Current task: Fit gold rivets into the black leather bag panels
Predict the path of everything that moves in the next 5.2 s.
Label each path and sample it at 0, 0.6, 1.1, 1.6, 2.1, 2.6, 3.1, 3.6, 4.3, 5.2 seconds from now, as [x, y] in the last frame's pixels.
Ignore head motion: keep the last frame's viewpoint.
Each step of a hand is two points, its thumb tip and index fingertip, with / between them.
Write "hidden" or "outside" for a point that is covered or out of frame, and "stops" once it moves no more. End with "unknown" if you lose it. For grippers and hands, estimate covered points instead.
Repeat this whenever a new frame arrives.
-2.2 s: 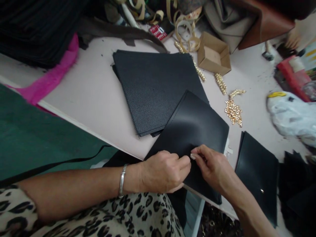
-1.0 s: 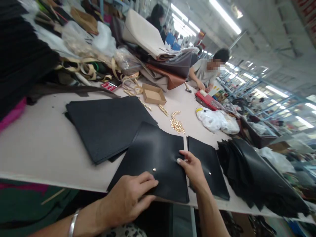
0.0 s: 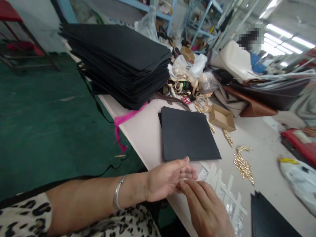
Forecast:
black leather panel: [189, 134] [189, 134] [189, 135] [188, 143] [180, 150] [180, 150] [199, 149] [209, 191] [207, 188] [205, 182]
gold rivet post: [184, 180] [192, 131] [183, 142] [186, 144] [178, 145] [175, 148] hidden hidden hidden hidden
gold rivet cap: hidden hidden hidden hidden hidden hidden hidden hidden [245, 172] [209, 198]
left hand: [187, 158]/[199, 173] [160, 130]/[161, 128] [171, 130]/[171, 130] unknown
right hand: [191, 198]/[179, 185] [194, 133]/[192, 132] [186, 143]/[182, 140] [186, 144]/[185, 144] [176, 144]/[177, 146] [174, 145]/[178, 147] [191, 152]/[194, 151] [235, 197]/[233, 185] [247, 178]/[243, 177] [212, 200]/[210, 200]

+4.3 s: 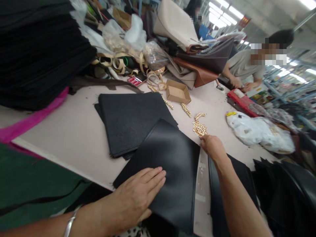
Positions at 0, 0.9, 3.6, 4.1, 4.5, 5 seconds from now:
black leather panel: [165, 168] [159, 164] [206, 162] [202, 148] [197, 135] [197, 135]
gold rivet cap: [201, 137] [170, 175] hidden hidden hidden hidden
left hand: [150, 208]/[167, 183] [153, 213]/[164, 185] [137, 127]/[142, 124] [135, 129]/[141, 129] stops
right hand: [203, 141]/[201, 141] [171, 176]/[172, 175] [212, 151]/[207, 148] [165, 102]/[164, 102] [173, 109]/[174, 108] [169, 105]/[170, 106]

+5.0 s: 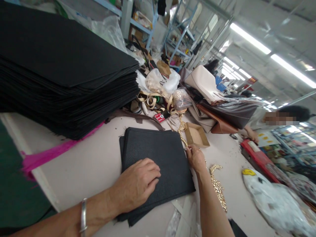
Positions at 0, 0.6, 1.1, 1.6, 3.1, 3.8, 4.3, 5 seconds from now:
strip of gold rivets: [186, 145] [188, 155] [189, 155] [201, 161] hidden outside outside outside
left hand: [156, 179]/[161, 181] [156, 180]/[161, 181] [157, 179]/[161, 180] [160, 180]/[163, 176] outside [141, 208]/[155, 220] outside outside
right hand: [187, 148]/[187, 148] [187, 148]/[189, 153] [188, 152]/[188, 152] [209, 157]/[208, 154] outside outside outside outside

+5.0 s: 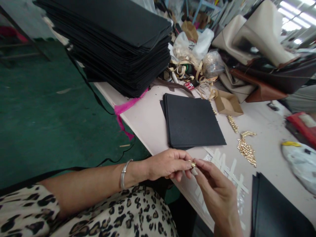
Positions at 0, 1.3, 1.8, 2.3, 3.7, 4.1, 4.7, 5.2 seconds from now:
strip of gold rivets: [192, 165] [175, 150] [177, 145] [178, 140] [174, 151] [170, 150] stops
left hand: [195, 166]/[193, 170] [176, 153]/[180, 154] unknown
right hand: [196, 174]/[195, 162] [178, 153]/[176, 155] unknown

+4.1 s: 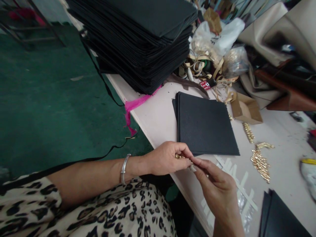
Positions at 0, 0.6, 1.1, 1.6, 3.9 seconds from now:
strip of gold rivets: [181, 157] [181, 157] [179, 156] [178, 154] [186, 121]
gold rivet post: hidden hidden hidden [188, 162] [214, 141]
left hand: [191, 164]/[193, 164] [188, 166]/[193, 165] [185, 167]/[195, 161] [187, 166]/[195, 161] [205, 125]/[195, 119]
right hand: [195, 169]/[192, 159] [197, 169]/[190, 163] [192, 169]/[188, 164] [192, 170]/[188, 167] [218, 145]/[213, 143]

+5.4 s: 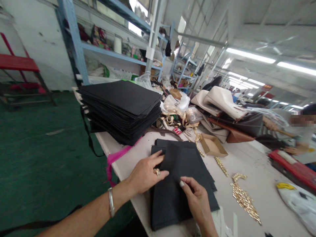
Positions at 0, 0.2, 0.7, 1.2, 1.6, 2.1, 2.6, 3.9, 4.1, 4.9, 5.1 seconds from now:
black leather panel: [180, 181] [183, 182] [181, 184] [179, 189] [180, 191] [227, 157] [199, 225] [193, 229] [194, 228] [197, 232] [197, 232]
strip of gold rivets: [157, 172] [154, 167] [157, 176] [156, 181] [158, 184] [194, 186] hidden hidden hidden outside outside
gold rivet post: [180, 180] [182, 180] [185, 185] [181, 184] [182, 187] [231, 182] hidden hidden hidden hidden hidden
gold rivet cap: hidden hidden hidden hidden hidden hidden hidden hidden hidden [245, 209] [237, 214]
left hand: [167, 171]/[168, 157] [170, 169]/[168, 168] [169, 188]/[164, 188] [166, 196]/[164, 194] [168, 200]/[167, 198] [207, 196]/[223, 194] [179, 234]/[206, 233] outside outside outside outside
right hand: [182, 182]/[179, 181] [183, 181]/[181, 180] [185, 184]/[184, 183] [181, 183]/[180, 183] [182, 185]/[184, 184] [228, 181]/[228, 177] [237, 236]/[233, 224] [243, 205]/[237, 201] [245, 208]/[239, 208] [250, 212]/[246, 210] [238, 218]/[234, 217]

